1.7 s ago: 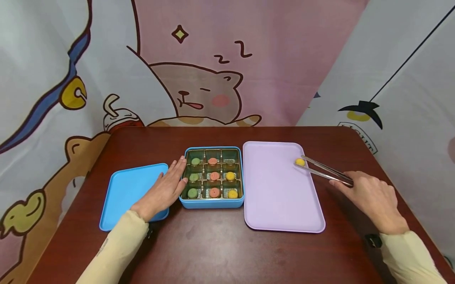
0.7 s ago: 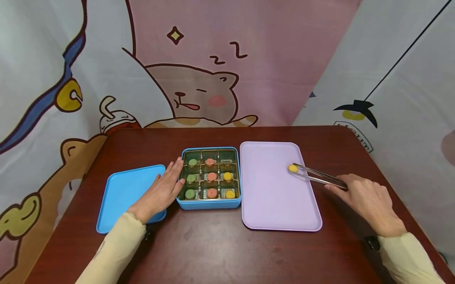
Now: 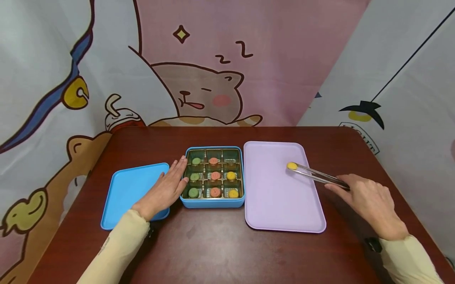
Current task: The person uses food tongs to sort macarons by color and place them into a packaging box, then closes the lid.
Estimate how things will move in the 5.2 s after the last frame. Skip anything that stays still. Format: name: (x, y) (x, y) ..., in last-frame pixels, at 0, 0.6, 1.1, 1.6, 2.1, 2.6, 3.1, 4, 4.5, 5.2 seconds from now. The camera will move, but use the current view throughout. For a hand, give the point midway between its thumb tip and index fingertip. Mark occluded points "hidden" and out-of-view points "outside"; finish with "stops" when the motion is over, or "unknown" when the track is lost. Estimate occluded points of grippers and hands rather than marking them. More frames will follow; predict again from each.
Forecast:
metal food tongs: (331, 180) (308, 173) (288, 165) (274, 159) (268, 157) (271, 156) (323, 165) (359, 194) (359, 196) (363, 199)
yellow macaron: (292, 166) (270, 161) (249, 157) (236, 155) (233, 156) (232, 162) stops
right hand: (339, 186) (317, 179) (296, 170) (280, 164) (276, 164) (279, 163) (330, 174) (368, 199) (368, 196) (291, 186)

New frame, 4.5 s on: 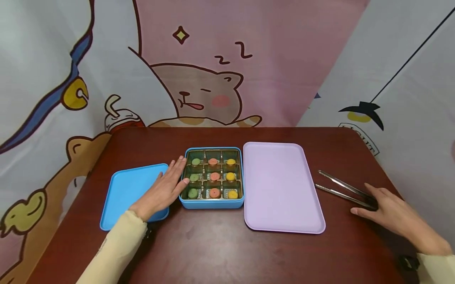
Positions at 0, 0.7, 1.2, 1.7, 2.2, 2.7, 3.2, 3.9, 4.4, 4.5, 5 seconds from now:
blue square box lid: (135, 196) (135, 196) (135, 196) (135, 196) (133, 194) (126, 191) (122, 170) (176, 135) (204, 125) (208, 126) (216, 127)
left hand: (191, 170) (141, 174) (118, 178) (116, 190) (111, 184) (106, 166) (101, 144) (151, 108) (179, 103) (183, 104) (186, 113)
right hand: (367, 196) (289, 187) (257, 192) (247, 195) (246, 196) (248, 191) (252, 179) (243, 155) (248, 137) (252, 135) (260, 130)

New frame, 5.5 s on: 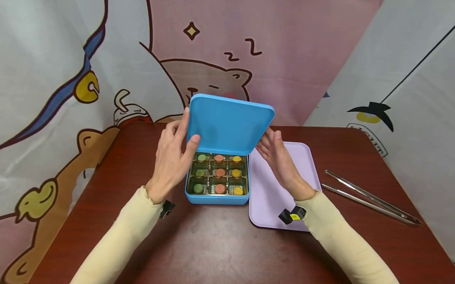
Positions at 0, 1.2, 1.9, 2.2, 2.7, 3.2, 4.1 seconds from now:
blue square box lid: (227, 124) (220, 145) (219, 158) (220, 163) (218, 168) stops
left hand: (197, 122) (184, 136) (199, 162) (201, 171) (201, 177) (201, 178) (203, 172)
right hand: (273, 126) (263, 140) (254, 166) (253, 171) (249, 177) (248, 178) (246, 174)

